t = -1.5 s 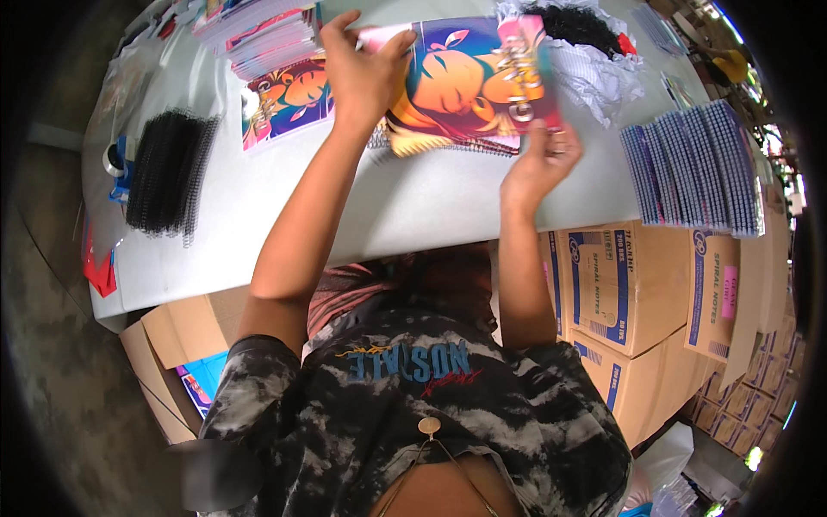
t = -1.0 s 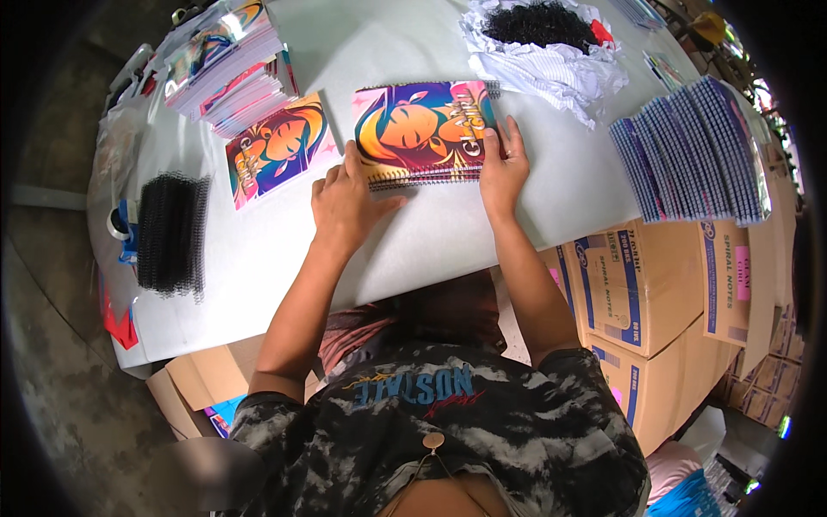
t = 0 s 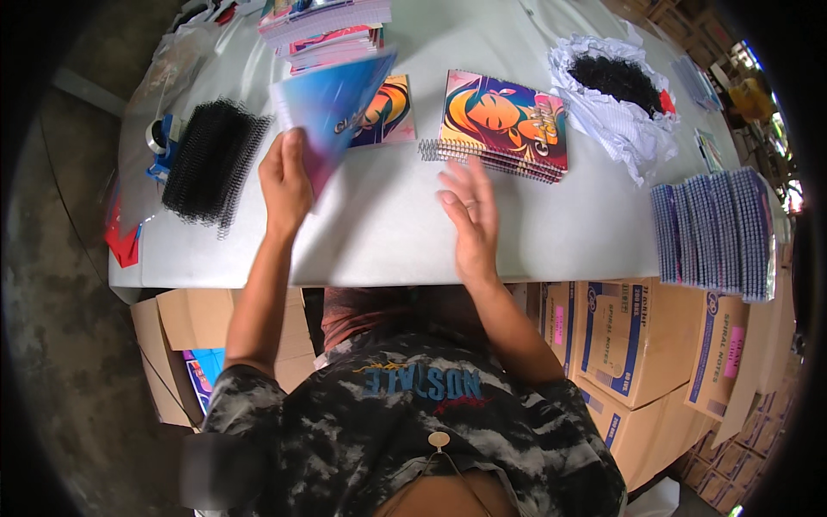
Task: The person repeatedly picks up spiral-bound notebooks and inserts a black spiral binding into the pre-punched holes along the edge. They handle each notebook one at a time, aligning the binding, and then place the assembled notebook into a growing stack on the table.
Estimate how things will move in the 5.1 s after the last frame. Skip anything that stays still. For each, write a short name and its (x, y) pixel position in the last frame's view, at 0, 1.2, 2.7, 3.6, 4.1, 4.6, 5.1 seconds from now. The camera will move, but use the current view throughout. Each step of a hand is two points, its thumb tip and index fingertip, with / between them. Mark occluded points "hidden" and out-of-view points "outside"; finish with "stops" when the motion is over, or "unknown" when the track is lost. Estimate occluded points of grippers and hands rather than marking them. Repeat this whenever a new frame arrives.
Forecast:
Glam Girl notebook: (331, 119) (406, 184) (381, 205) (371, 230) (374, 229) (309, 242) (367, 208)
black spiral coil: hidden (257, 145) (283, 155) (263, 182) (296, 181) (284, 279) (300, 178)
left hand: (301, 140)/(314, 145) (243, 142)/(236, 145) (350, 231)/(296, 166) (350, 252)/(294, 184) (385, 301)/(374, 233) (349, 16)/outside (364, 242)/(306, 153)
right hand: (460, 188)/(471, 164) (446, 192)/(440, 164) (427, 221)/(417, 199) (402, 239)/(393, 214) (391, 231)/(381, 206) (326, 270)/(303, 251) (406, 225)/(386, 196)

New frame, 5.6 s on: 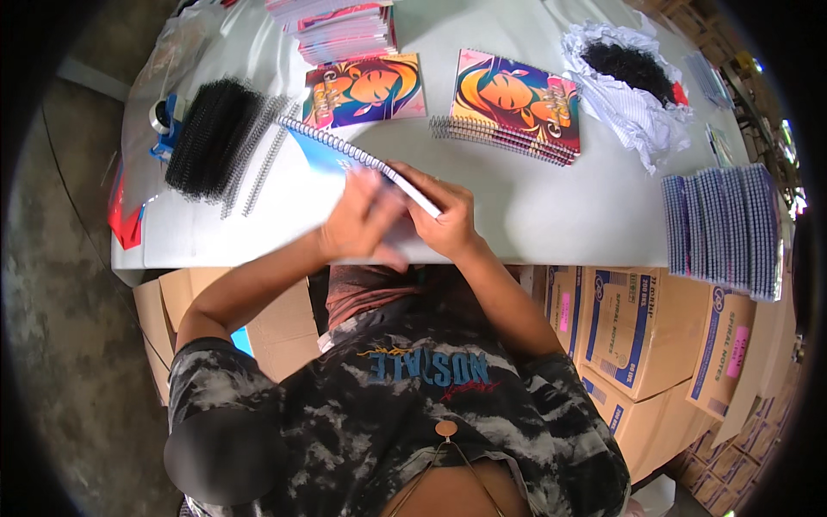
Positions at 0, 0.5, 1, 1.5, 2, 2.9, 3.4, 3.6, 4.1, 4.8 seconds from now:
Glam Girl notebook: (351, 163) (350, 183) (410, 214) (416, 221) (526, 94) (522, 102) stops
Glam Girl notebook: (364, 89) (364, 89) (364, 89) (364, 89) (364, 89) (353, 165) (363, 191) (332, 142) (429, 173) (400, 165)
black spiral coil: (331, 142) (298, 155) (436, 158) (468, 180) (528, 59) stops
left hand: (399, 254)/(387, 176) (411, 247)/(405, 152) (366, 165)/(375, 145) (404, 155)/(408, 140) (471, 78)/(459, 65) (359, 191)/(364, 154) (332, 234)/(347, 204) (297, 199)/(300, 176) (370, 187)/(353, 143) (357, 177)/(339, 172)
right hand: (403, 198)/(394, 167) (388, 208)/(379, 172) (395, 173)/(393, 135) (418, 167)/(428, 154) (586, 124)/(583, 115) (372, 269)/(366, 205) (386, 234)/(394, 212) (423, 196)/(436, 164) (473, 190)/(473, 174) (484, 200)/(461, 169)

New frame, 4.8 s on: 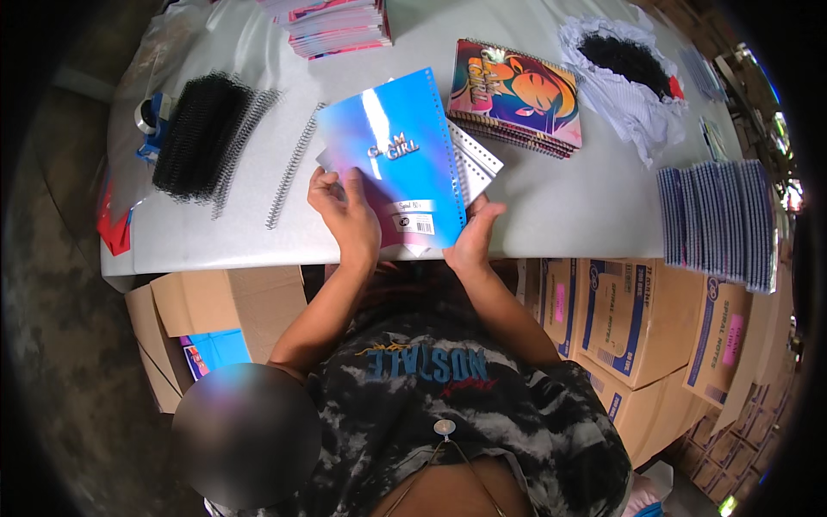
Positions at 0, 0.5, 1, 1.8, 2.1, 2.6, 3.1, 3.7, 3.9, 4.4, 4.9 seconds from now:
Glam Girl notebook: (394, 162) (381, 169) (425, 165) (422, 155) (423, 157) (415, 174) (392, 202) (389, 213) (376, 225) (379, 213) (357, 166)
black spiral coil: (292, 165) (292, 165) (292, 165) (309, 125) (301, 123) (314, 120) (286, 140) (301, 161) (304, 174) (304, 174) (325, 135)
left hand: (349, 175)/(330, 171) (342, 175)/(296, 149) (355, 181)/(356, 145) (317, 121)/(320, 138) (324, 117)/(322, 101) (341, 136)/(319, 73) (361, 247)/(342, 181) (321, 196)/(256, 153) (355, 215)/(294, 144) (387, 254)/(349, 182) (413, 258)/(386, 165)
right hand: (482, 196)/(456, 164) (426, 205)/(430, 183) (468, 181)/(471, 164) (470, 166)/(466, 143) (473, 169)/(466, 144) (465, 185)/(452, 163) (425, 217)/(420, 194) (422, 216)/(410, 196) (409, 226)/(399, 202) (405, 223)/(394, 198) (403, 195)/(393, 163)

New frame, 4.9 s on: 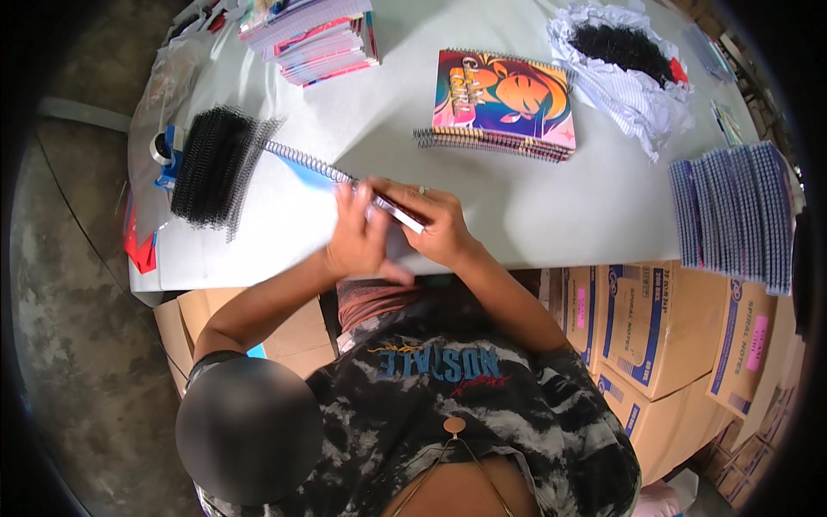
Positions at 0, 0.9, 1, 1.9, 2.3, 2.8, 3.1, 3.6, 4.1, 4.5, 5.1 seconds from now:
Glam Girl notebook: (344, 189) (361, 149) (361, 237) (498, 52) (495, 98) stops
black spiral coil: (310, 163) (389, 148) (352, 191) (502, 120) (487, 135) stops
stack of unbound notebooks: (304, 18) (304, 18) (304, 18) (304, 18) (304, 18) (304, 18) (304, 18) (304, 18) outside (327, 4) (318, 157)
blue-handled pliers: hidden hidden hidden outside outside outside outside outside outside (311, 16) (300, 18)
left hand: (405, 274)/(366, 187) (401, 254)/(361, 161) (330, 219)/(340, 186) (375, 65)/(338, 39) (423, 93)/(412, 76) unknown
right hand: (393, 213)/(376, 184) (362, 268)/(350, 167) (350, 242)/(331, 166) (612, 93)/(624, 73) (586, 143)/(626, 135) unknown

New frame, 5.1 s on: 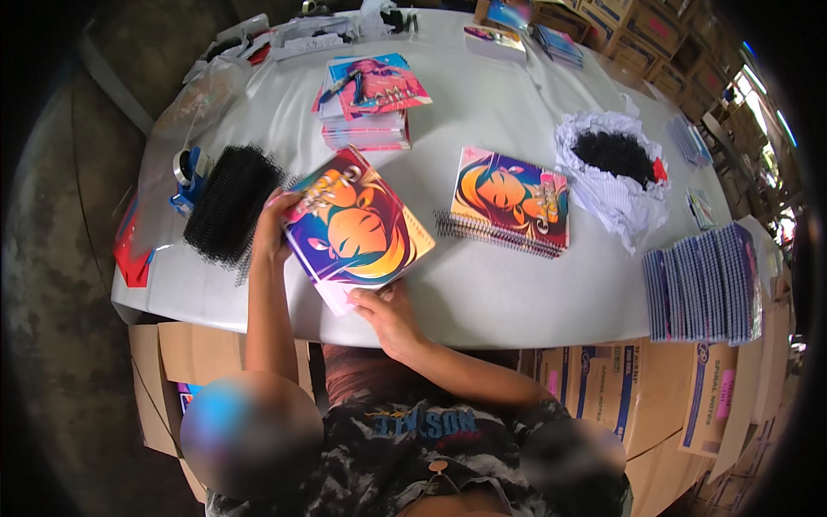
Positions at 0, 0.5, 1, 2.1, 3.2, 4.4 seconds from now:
Glam Girl notebook: hidden (384, 181) (411, 312) (426, 293) (433, 252) (382, 305)
black spiral coil: hidden hidden hidden (277, 209) (336, 215) (298, 260)
stack of unbound notebooks: (355, 230) (379, 187) (374, 205) stops
left hand: (297, 191)/(303, 191) (392, 218)/(392, 172) (336, 306)/(339, 298) (281, 203)/(269, 204) (346, 215)/(345, 229) (355, 309)/(296, 241)
right hand: (361, 291)/(373, 267) (339, 241)/(345, 231) (463, 305)/(471, 273) (462, 296)/(459, 279) (473, 266)/(469, 246) (426, 316)/(419, 296)

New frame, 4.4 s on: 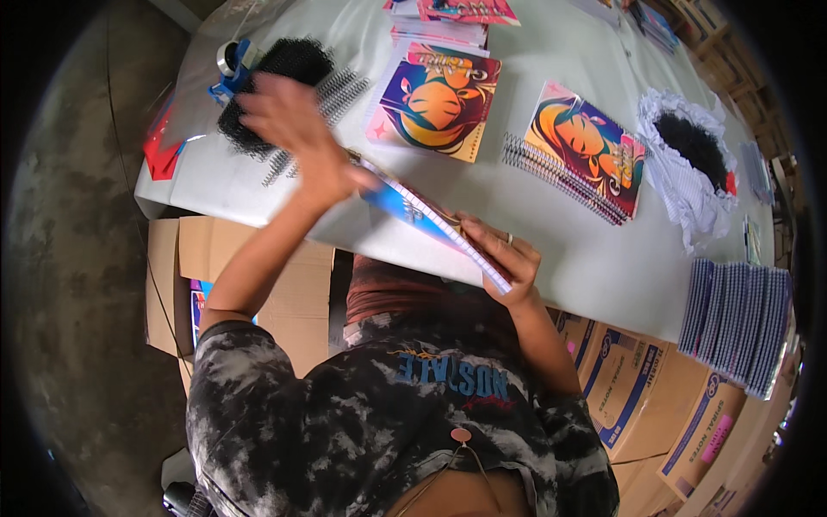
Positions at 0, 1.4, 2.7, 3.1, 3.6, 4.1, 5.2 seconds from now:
Glam Girl notebook: (426, 220) (419, 238) (448, 203) (432, 209) (418, 217) (398, 191) (510, 254)
black spiral coil: (339, 153) (342, 178) (403, 137) (385, 149) (354, 163) (399, 183) (567, 229)
left hand: (394, 219)/(339, 130) (392, 211)/(321, 112) (472, 124)/(434, 125) (426, 226)/(413, 137) (428, 275)/(415, 189) (434, 311)/(453, 243) (505, 186)/(516, 176)
right hand: (472, 243)/(471, 218) (454, 238)/(443, 213) (473, 201)/(469, 182) (457, 220)/(449, 187) (436, 226)/(428, 196) (430, 240)/(430, 198) (527, 209)/(536, 199)

